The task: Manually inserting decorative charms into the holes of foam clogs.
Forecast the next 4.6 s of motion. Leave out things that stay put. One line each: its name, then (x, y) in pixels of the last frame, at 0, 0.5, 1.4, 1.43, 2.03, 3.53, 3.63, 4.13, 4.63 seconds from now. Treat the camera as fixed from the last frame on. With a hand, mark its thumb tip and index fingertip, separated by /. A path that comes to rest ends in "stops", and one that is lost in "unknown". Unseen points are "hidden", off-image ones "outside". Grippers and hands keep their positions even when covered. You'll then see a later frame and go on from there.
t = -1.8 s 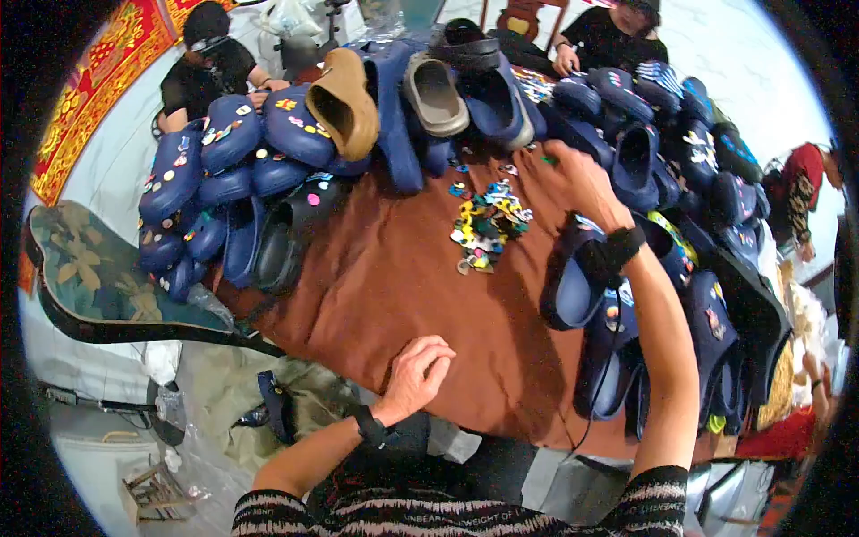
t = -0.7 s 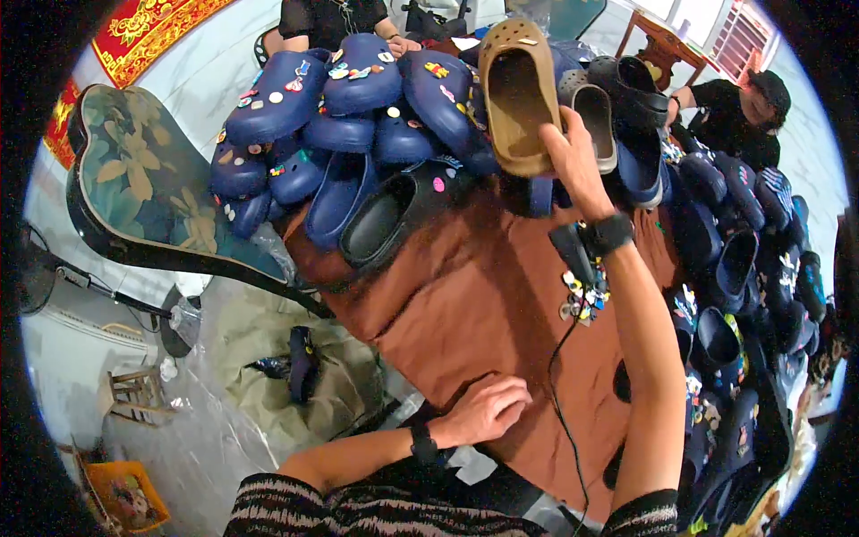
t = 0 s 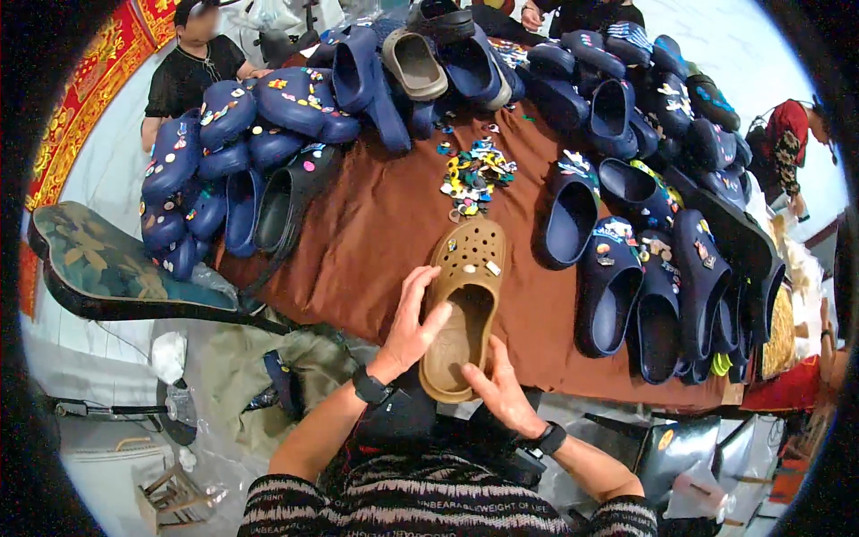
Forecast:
tan foam clog: (462, 309) (445, 304) stops
pink, white and yellow charm: hidden hidden (489, 188) (489, 188) (477, 225) (474, 239) stops
white and grey figure charm: hidden hidden hidden hidden hidden hidden hidden (491, 205) (465, 222)
left hand: (438, 299)/(432, 270) (431, 304)/(427, 263) (439, 287)/(449, 268) (439, 286)/(449, 267) (442, 279)/(448, 261) (453, 273)/(460, 265) (454, 273)/(461, 266) (452, 275)/(461, 267) (448, 272)/(452, 256)
right hand: (464, 364)/(482, 331) (506, 219)/(503, 220) (489, 185)/(489, 183) (491, 186)/(489, 184) (484, 233)/(481, 223) (497, 200)/(496, 199) (488, 196)/(491, 195) (490, 206)/(494, 203) (470, 227)/(469, 216)

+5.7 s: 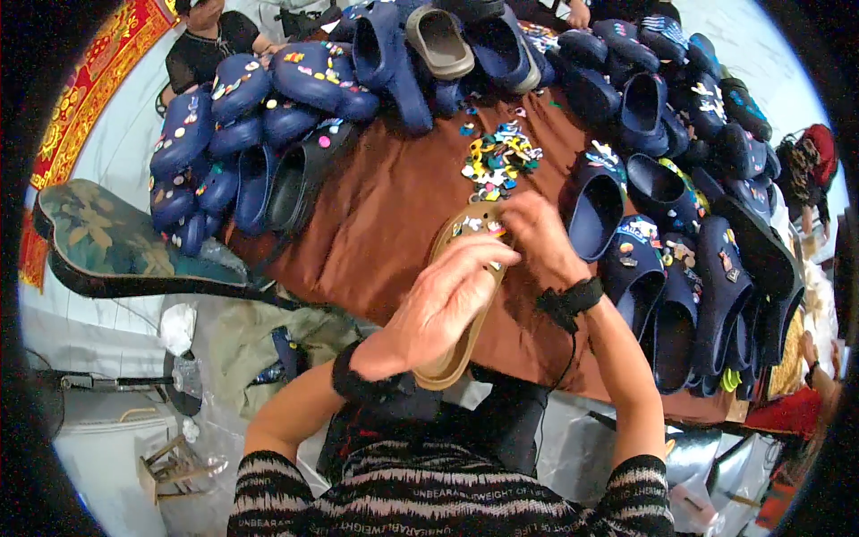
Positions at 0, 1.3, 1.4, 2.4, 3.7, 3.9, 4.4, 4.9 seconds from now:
bright blue charm: hidden (518, 198) (518, 198) (483, 233) (473, 242) (473, 239) (470, 232) (469, 231)
left hand: (490, 280)/(510, 265) (453, 245)/(474, 246) (448, 242)/(461, 232) unknown
right hand: (507, 218)/(501, 212) (523, 188)/(519, 191) (521, 193)/(518, 196) (486, 243)/(491, 238) (490, 246)/(482, 241) (488, 244)/(482, 236) (483, 240)/(479, 232) (483, 237)/(475, 230)

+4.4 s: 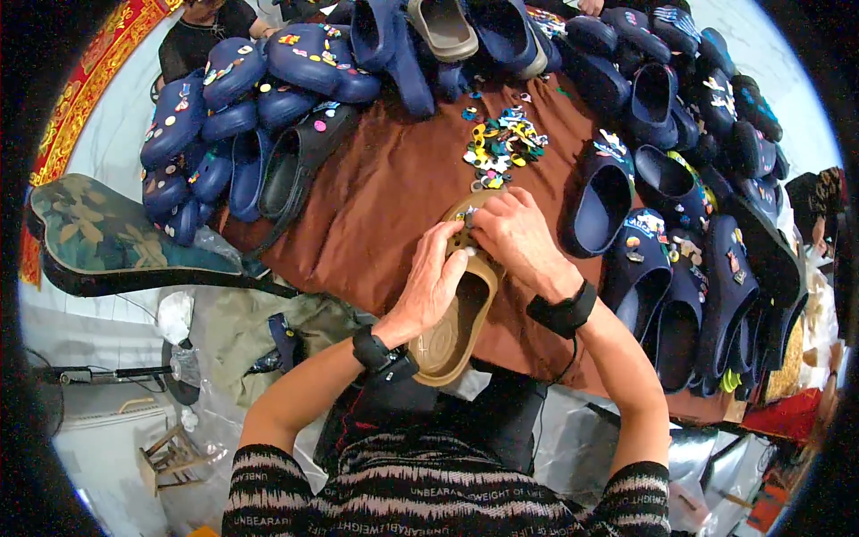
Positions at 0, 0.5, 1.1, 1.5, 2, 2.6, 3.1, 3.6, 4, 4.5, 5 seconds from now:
tan foam clog: (455, 287) (459, 287) (458, 288) (458, 287) (467, 290) (477, 296) stops
bright blue charm: (468, 224) (467, 224) (465, 230) (463, 235) (485, 241) stops
yellow and white charm: hidden hidden hidden hidden hidden hidden (500, 170) (511, 173) (503, 208) (498, 211) (505, 208)
left hand: (464, 256)/(458, 225) (462, 255)/(458, 224) (463, 255)/(457, 225) (459, 254)/(458, 225) (464, 261)/(472, 245) (476, 270)/(482, 255) stops
right hand: (482, 231)/(478, 223) (482, 229)/(473, 221) (483, 240)/(480, 236) (489, 251)/(476, 246) (533, 192)/(528, 189) (522, 167)/(524, 161) (501, 184)/(499, 172) (513, 174)/(517, 169) (503, 205)/(506, 207) (501, 214)/(501, 196) (495, 218)/(495, 193)

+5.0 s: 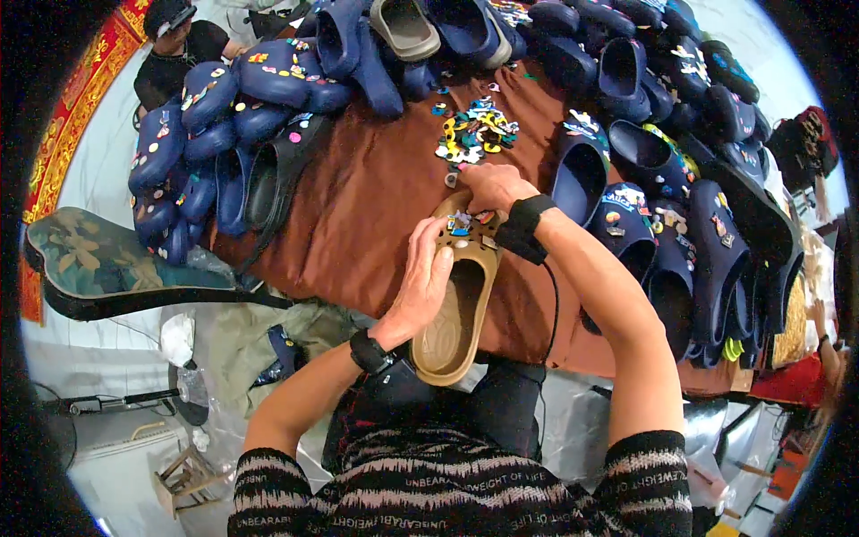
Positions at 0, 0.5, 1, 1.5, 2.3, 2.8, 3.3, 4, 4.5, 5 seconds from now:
tan foam clog: (460, 285) (461, 285) (458, 283) (477, 275) (497, 273) (483, 274) (486, 275) stops
small grey charm: hidden hidden hidden hidden (509, 169) (509, 169) (507, 171) (512, 165) (469, 173) (476, 228)
right hand: (473, 208)/(472, 183) (472, 206)/(470, 184) (500, 223)/(510, 220) (513, 275)/(522, 223) (531, 274)/(542, 239) (519, 165)/(524, 164) (512, 174)/(514, 165) (512, 173)/(514, 167) (482, 179)/(481, 170) (486, 230)/(480, 224)

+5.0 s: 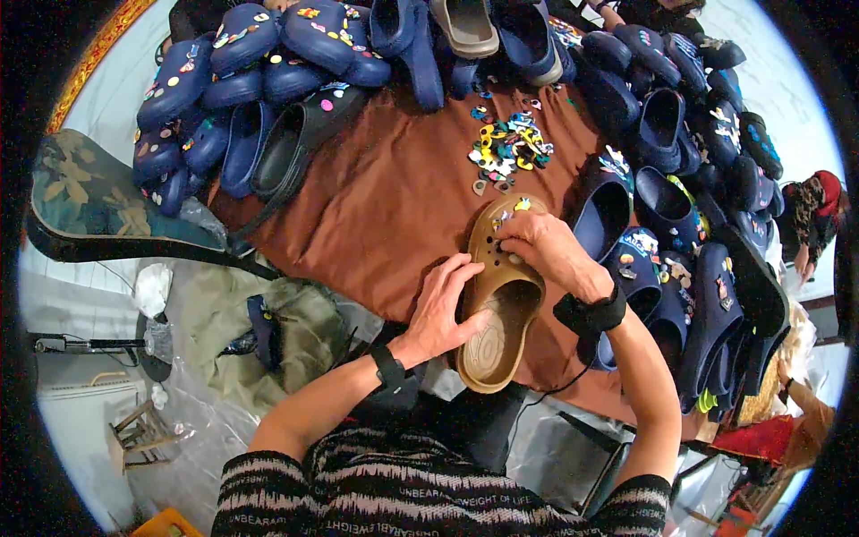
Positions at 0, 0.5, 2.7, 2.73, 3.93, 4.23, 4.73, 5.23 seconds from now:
small grey charm: (499, 243) hidden (498, 263) stops
small white and black charm: hidden hidden hidden hidden (534, 153) (492, 215) (490, 215) (517, 170)
left hand: (482, 316)/(476, 265) (482, 314)/(472, 263) (466, 287)/(470, 271) stops
right hand: (507, 247)/(502, 239) (507, 269)/(501, 255) (545, 147)/(546, 146) (543, 147)/(544, 146) (528, 166)/(531, 161) (497, 225)/(489, 210) (499, 221)/(496, 213) (529, 180)/(522, 169)

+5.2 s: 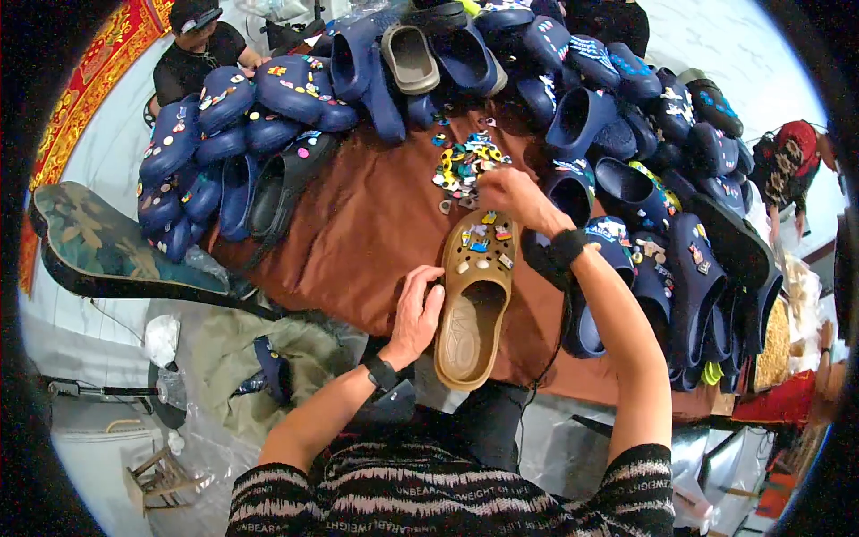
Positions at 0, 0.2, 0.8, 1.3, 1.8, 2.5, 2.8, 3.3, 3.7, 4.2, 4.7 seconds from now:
tan foam clog: (473, 299) (473, 299) (471, 296) (521, 276) (650, 221) (616, 200) (616, 200) (616, 200) (616, 200) (616, 200) (633, 201)
plain navy foam clog: (352, 59) (352, 59) (352, 59) (352, 59) (352, 59) (352, 59) (352, 59) (355, 61) (331, 52) (407, 255) (428, 273)
right hand: (487, 192)/(480, 183) (500, 233)/(500, 227) (488, 295)/(503, 266) (570, 261)/(573, 235) (681, 207)/(681, 204) (488, 280)/(483, 264) (464, 294)/(462, 276) (463, 299)/(463, 283) (454, 291)/(454, 276) (525, 254)/(525, 242) (628, 244)/(646, 220)

